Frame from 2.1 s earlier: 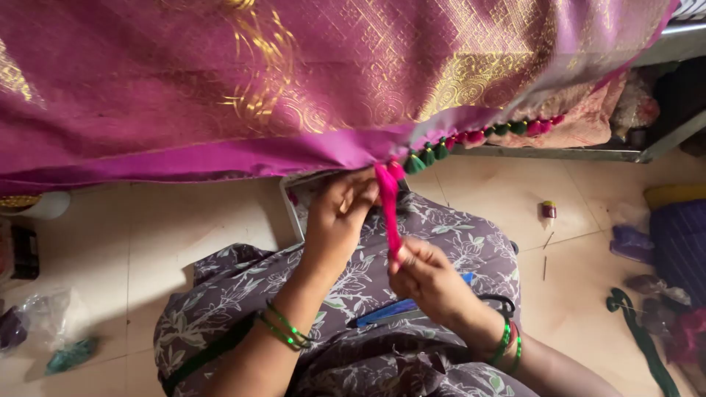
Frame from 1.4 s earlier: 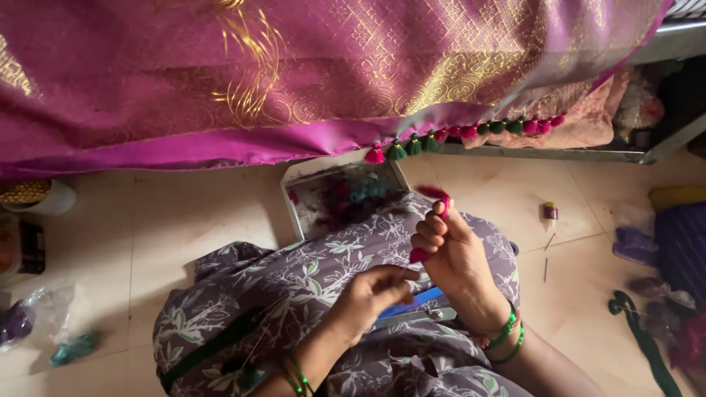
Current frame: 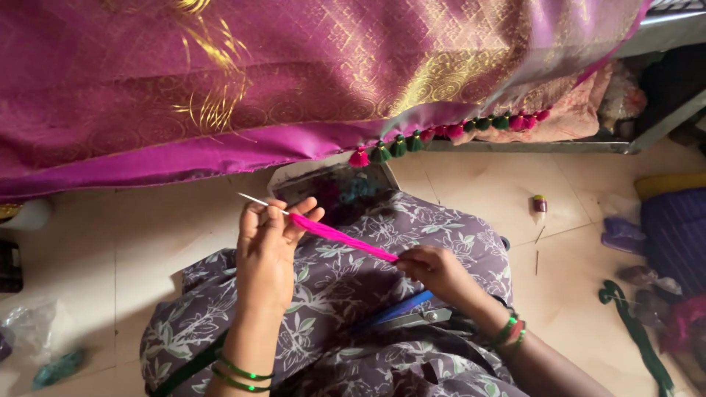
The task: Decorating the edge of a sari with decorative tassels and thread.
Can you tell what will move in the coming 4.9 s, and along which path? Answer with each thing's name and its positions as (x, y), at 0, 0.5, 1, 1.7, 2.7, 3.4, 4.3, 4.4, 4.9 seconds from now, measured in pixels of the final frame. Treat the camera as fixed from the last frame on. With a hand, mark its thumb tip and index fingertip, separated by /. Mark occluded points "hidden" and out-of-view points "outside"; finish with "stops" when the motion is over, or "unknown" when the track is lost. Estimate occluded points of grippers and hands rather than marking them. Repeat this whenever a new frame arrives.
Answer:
pink silk thread bundle on a needle: (342, 237) (372, 206) (535, 205) (475, 246) (466, 243) (453, 243) (357, 224) (359, 220) (372, 199)
blue plastic comb: (397, 310) (405, 309) (479, 305) (533, 194) (513, 212) (456, 226) (460, 250) (391, 300) (391, 300)
left hand: (272, 209)/(280, 207) (373, 188)/(376, 176) (554, 187)/(552, 189) (447, 261)/(448, 265) (429, 257)/(427, 263) (422, 252)/(422, 257) (357, 190)/(354, 191) (365, 193)/(361, 191) (383, 225)/(384, 194)
right hand: (402, 267)/(398, 262) (432, 308)/(424, 280) (503, 312)/(502, 299) (527, 227)/(530, 234) (511, 241)/(513, 244) (485, 253)/(483, 241) (502, 274)/(497, 266) (481, 271)/(474, 253) (382, 192)/(377, 186)

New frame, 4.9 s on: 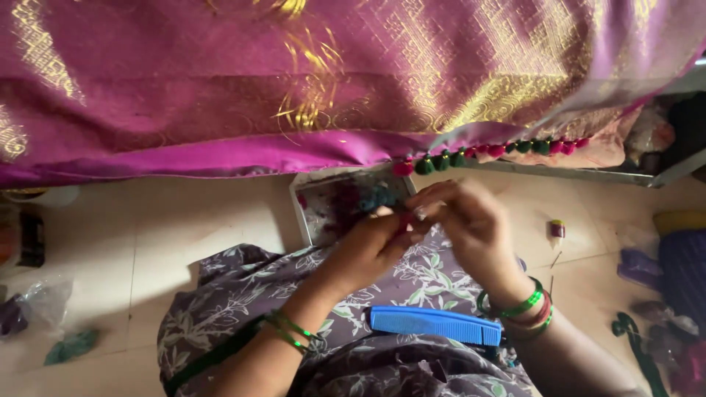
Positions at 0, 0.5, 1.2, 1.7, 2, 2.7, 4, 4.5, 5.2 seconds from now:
pink silk thread bundle on a needle: (410, 221) (475, 218) (390, 229) (397, 229) (397, 242) (391, 228) (496, 169) (459, 214) (479, 216)
left hand: (417, 247)/(420, 216) (378, 206)/(375, 197) (386, 187)/(391, 196) (398, 187)/(412, 212) (397, 186)/(407, 206) (390, 176)/(403, 196) (386, 178)/(396, 188) (379, 212)/(360, 179) (401, 155)/(411, 159)
right hand: (425, 216)/(421, 210) (511, 183)/(497, 177) (408, 200)/(405, 205) (407, 200)/(401, 200) (404, 209)/(400, 211) (411, 191)/(419, 182) (690, 165)/(693, 156) (622, 206)/(600, 217) (702, 244)/(674, 221)

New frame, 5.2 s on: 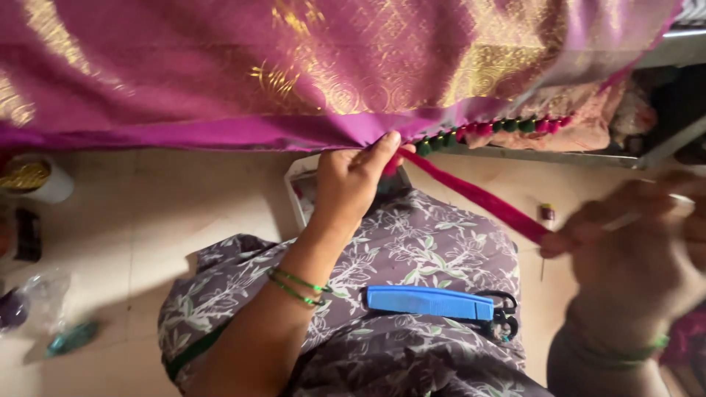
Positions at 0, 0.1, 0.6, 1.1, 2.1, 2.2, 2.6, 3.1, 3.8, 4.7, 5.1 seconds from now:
pink silk thread bundle on a needle: (469, 192) (480, 197) (403, 218) (388, 177) (382, 184) (381, 183) (396, 198) (361, 178) (360, 182) (366, 182) (362, 198)
blue plastic comb: (430, 302) (430, 302) (430, 302) (430, 302) (430, 302) (430, 302) (430, 302) (410, 307) (453, 202) (449, 200) (451, 170)
left hand: (392, 136)/(402, 140) (392, 136)/(398, 143) (387, 159)/(386, 149) (386, 173)/(401, 179) (380, 174)/(374, 178) (374, 157)/(361, 153) (379, 157)/(382, 152) (370, 143)/(352, 169) (370, 142)/(382, 158) (366, 144)/(376, 159) (372, 143)/(374, 156)
right hand: (680, 207)/(654, 187) outside/(675, 207) (448, 264)/(438, 261) (421, 149)/(389, 159) (395, 162)/(387, 165) (395, 167)/(381, 172) (414, 245)/(418, 234) (434, 313)/(422, 287) (434, 196)/(413, 196) (429, 202)/(419, 201) (437, 175)/(416, 164)

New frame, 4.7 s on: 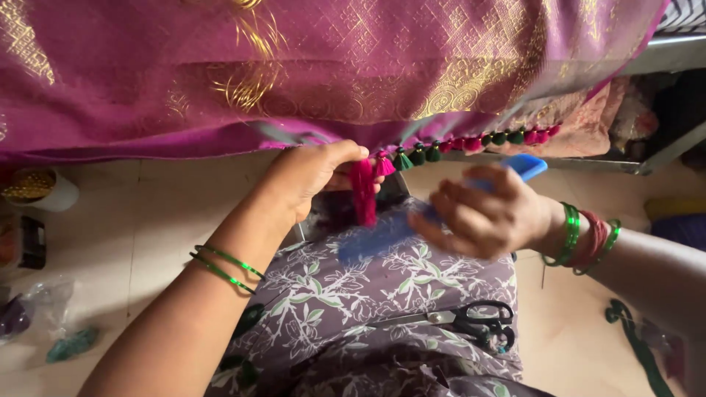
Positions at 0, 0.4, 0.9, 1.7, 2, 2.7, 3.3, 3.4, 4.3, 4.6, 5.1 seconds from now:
pink silk thread bundle on a needle: (363, 191) (359, 206) (369, 209) (373, 178) (360, 191) (370, 211) (376, 223) (369, 225) (370, 211) (364, 202) (363, 220)
blue plastic comb: (439, 212) (441, 182) (436, 175) (449, 191) (408, 281) (369, 263) stops
left hand: (363, 154)/(373, 168) (369, 153)/(371, 165) (365, 156)/(372, 168) (370, 155)/(379, 168) (365, 160)/(383, 173) (367, 183)/(375, 173) (377, 186)/(384, 181) (375, 189)/(384, 188) (370, 176)/(361, 167) (365, 170)/(364, 173) (354, 182)/(352, 175)
right hand: (425, 212)/(413, 210) (432, 184)/(411, 174) (423, 179)/(407, 173) (439, 205)/(420, 200) (419, 300)/(395, 279) (381, 164)/(380, 168) (389, 172)/(383, 169) (385, 164)/(382, 166) (383, 162)/(375, 173) (373, 191)/(374, 170) (377, 174)/(367, 179)

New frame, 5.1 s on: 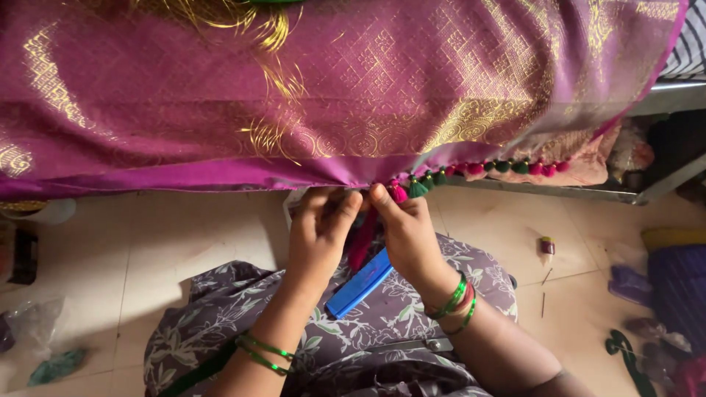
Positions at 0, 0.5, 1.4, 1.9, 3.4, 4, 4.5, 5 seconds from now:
pink silk thread bundle on a needle: (362, 237) (370, 221) (374, 229) (366, 222) (370, 224) (360, 232) (372, 218) (368, 229)
gold thread strand: hidden hidden hidden hidden (345, 114) (368, 227) (382, 218) (393, 209)
left hand: (355, 200)/(353, 192) (372, 200)/(376, 197) (374, 191)/(382, 192) (363, 203)/(361, 194) (370, 186)/(373, 194) (365, 189)/(372, 190) (367, 188)/(370, 192) (357, 185)/(361, 192)
right hand: (377, 192)/(367, 196) (382, 201)/(376, 182) (379, 210)/(371, 203) (379, 187)/(371, 192) (367, 114)/(351, 103) (382, 232)/(375, 230) (399, 214)/(390, 218) (411, 217)/(403, 224)

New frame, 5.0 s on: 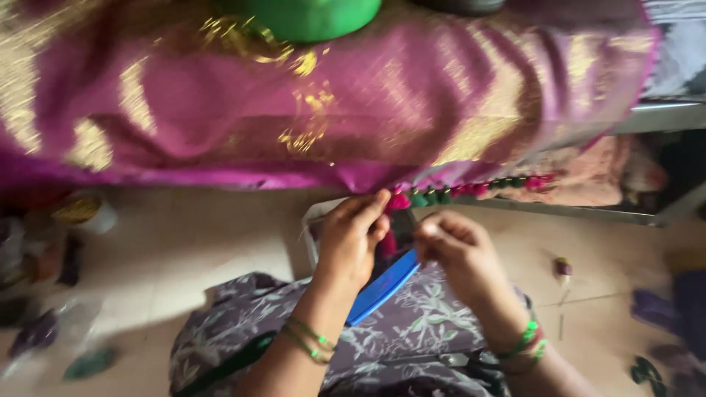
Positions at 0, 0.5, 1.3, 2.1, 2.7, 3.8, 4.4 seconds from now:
pink silk thread bundle on a needle: (388, 237) (384, 207) (391, 205) (398, 216) (392, 214) (366, 248) (372, 221)
gold thread strand: (413, 219) (477, 187) (404, 212) (401, 233) (395, 244) (381, 200) (345, 204)
left hand: (379, 196)/(383, 202) (377, 194)/(381, 194) (382, 192)/(387, 191) (394, 199)/(397, 206) (389, 194)/(391, 208) (380, 207)/(376, 225) (367, 209)/(372, 200)
right hand: (429, 227)/(422, 233) (531, 179)/(523, 181) (457, 219)/(450, 224) (415, 240)/(413, 239) (411, 245)/(410, 246) (399, 196)/(382, 192) (357, 198)/(345, 187)

